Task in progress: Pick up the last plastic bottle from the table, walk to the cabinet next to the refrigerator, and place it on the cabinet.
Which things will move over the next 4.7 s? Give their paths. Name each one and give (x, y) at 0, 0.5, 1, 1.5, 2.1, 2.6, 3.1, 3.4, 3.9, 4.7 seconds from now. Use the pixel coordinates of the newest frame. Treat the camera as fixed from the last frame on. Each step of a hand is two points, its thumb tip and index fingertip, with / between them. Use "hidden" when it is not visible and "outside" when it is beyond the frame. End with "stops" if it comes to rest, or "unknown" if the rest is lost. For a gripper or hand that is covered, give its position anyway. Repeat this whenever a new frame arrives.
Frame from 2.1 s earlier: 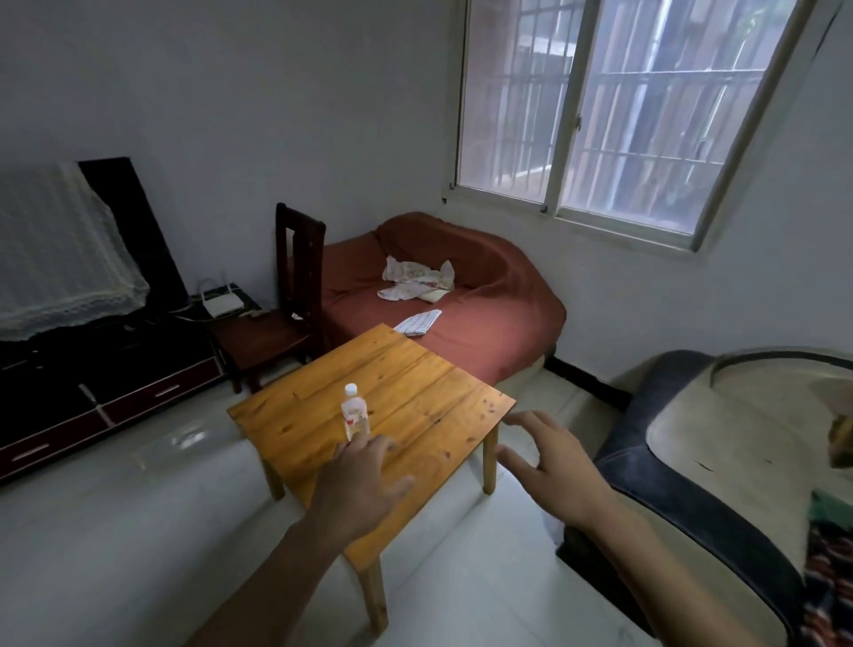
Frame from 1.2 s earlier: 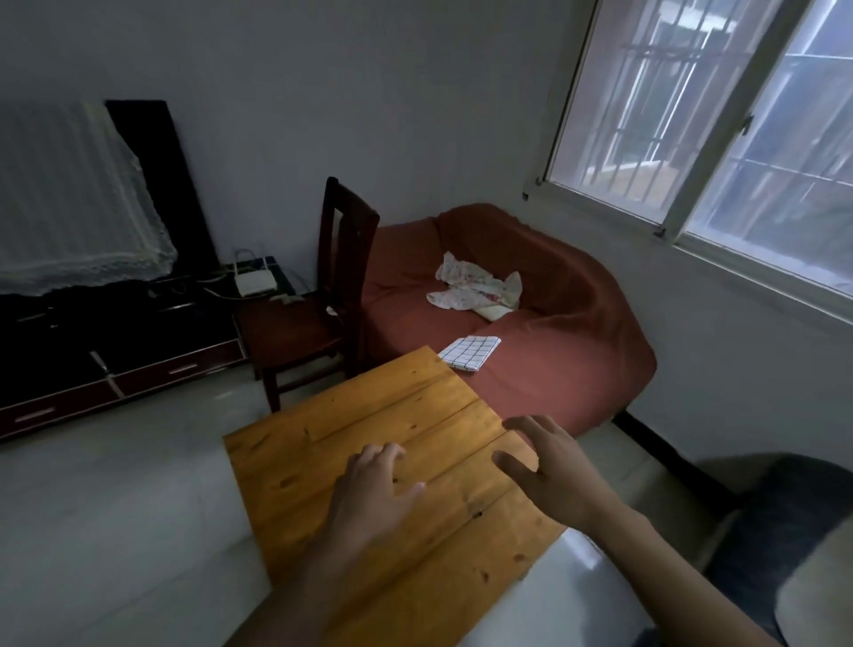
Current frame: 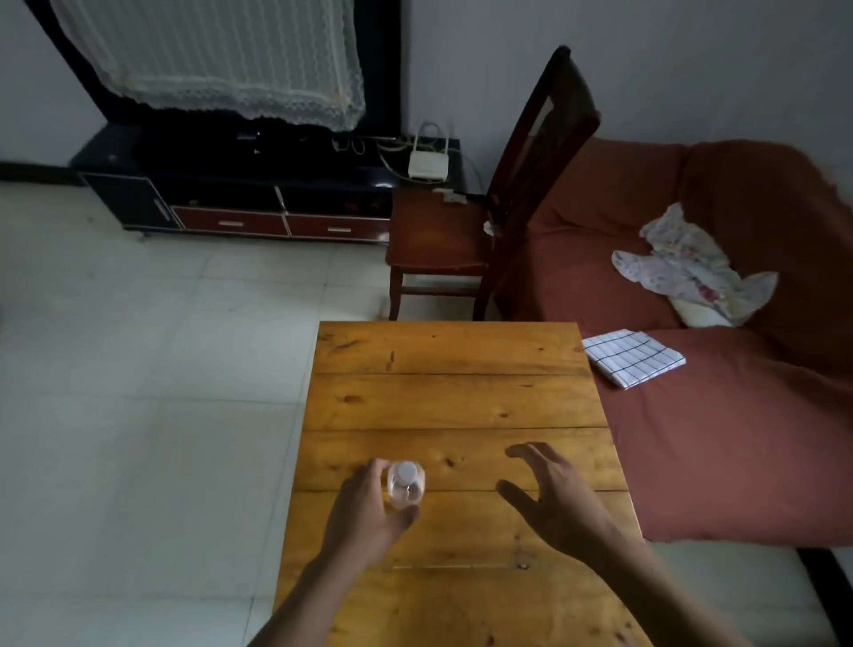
clear plastic water bottle with white cap and red-white label: (404, 486) (404, 477) (409, 480) (409, 431) (424, 309) (436, 260) (456, 260) (373, 328) hidden hidden
left hand: (422, 506)/(393, 463) (416, 497)/(407, 459) (418, 502)/(405, 465) (432, 459)/(403, 412) (462, 330)/(418, 273) (481, 269)/(428, 214) (537, 268)/(456, 211) (458, 348)/(356, 268) unknown
right hand: (497, 481)/(504, 445) (471, 492)/(480, 467) (465, 490)/(474, 463) (497, 453)/(506, 420) (522, 387)/(506, 390) (529, 330)/(477, 351) (545, 290)/(491, 330) (475, 328)/(424, 378) outside unknown

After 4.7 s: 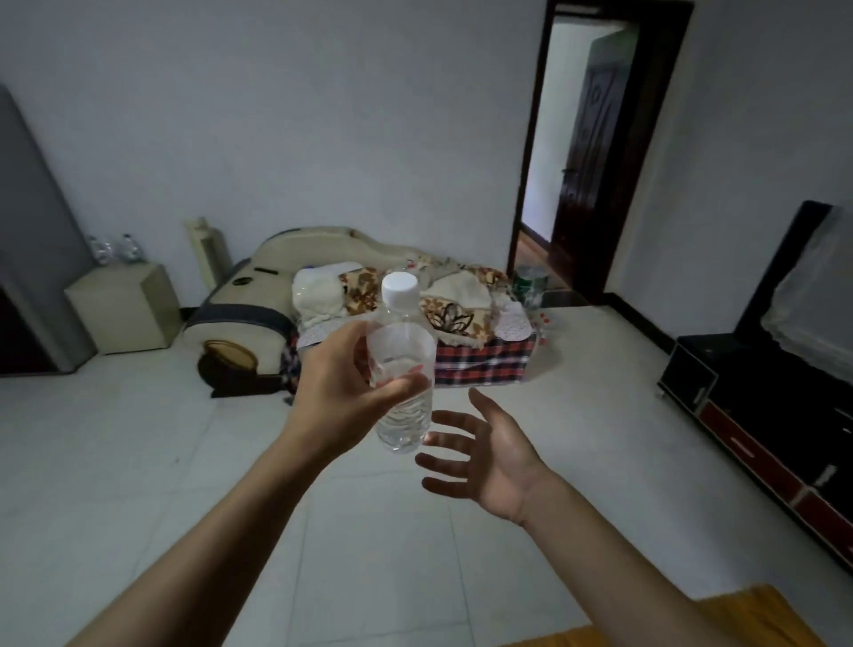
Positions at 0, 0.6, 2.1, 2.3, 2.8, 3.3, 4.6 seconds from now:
clear plastic water bottle with white cap and red-white label: (401, 364) (207, 397) (118, 286) (87, 279) (40, 257) (53, 218) (16, 194)
left hand: (425, 379)/(396, 329) (239, 399)/(185, 360) (141, 287)/(103, 273) (109, 280)/(74, 265) (59, 257)/(29, 246) (67, 220)/(42, 209) (27, 194)/(8, 189)
right hand: (463, 394)/(429, 423) (314, 394)/(282, 440) (197, 300)/(179, 333) (164, 291)/(148, 322) (108, 272)/(97, 298) (105, 237)/(95, 258) (60, 206)/(52, 223)

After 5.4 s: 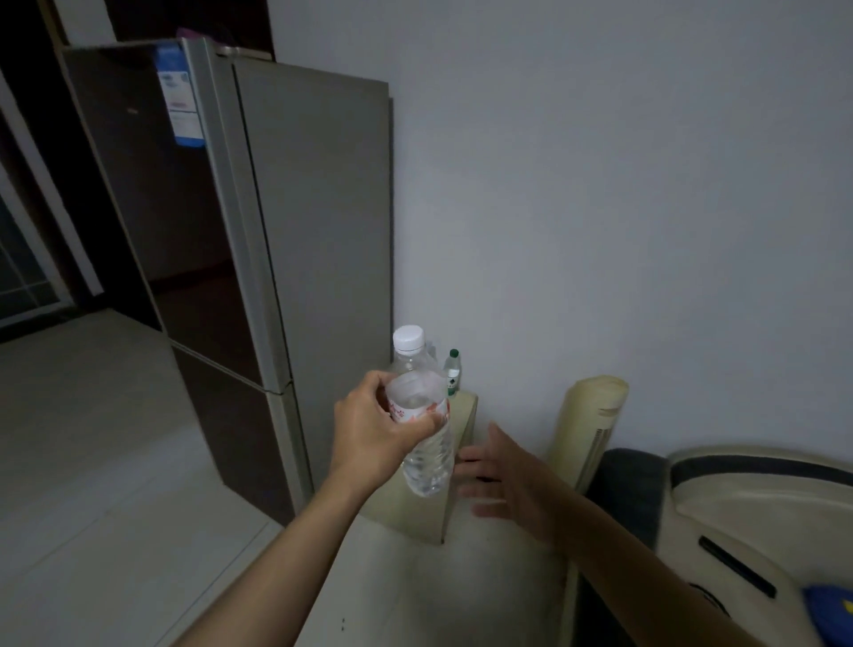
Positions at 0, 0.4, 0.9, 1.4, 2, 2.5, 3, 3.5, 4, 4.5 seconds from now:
clear plastic water bottle with white cap and red-white label: (418, 412) (409, 342) (446, 278) (445, 253) (429, 254) (424, 265) (416, 279) (402, 313) (400, 349) (403, 367)
left hand: (442, 419)/(410, 391) (426, 344)/(404, 328) (457, 282)/(442, 270) (457, 251)/(442, 246) (438, 257)/(425, 247) (432, 265)/(417, 260) (423, 281)/(409, 275) (412, 317)/(396, 309) (411, 354)/(397, 345) (411, 374)/(401, 362)
right hand: (486, 423)/(456, 459) (464, 366)/(442, 391) (482, 302)/(463, 321) (475, 275)/(462, 294) (454, 269)/(443, 284) (446, 278)/(436, 292) (441, 291)/(435, 301) (440, 318)/(444, 320) (433, 344)/(436, 349) (433, 371)/(439, 372)

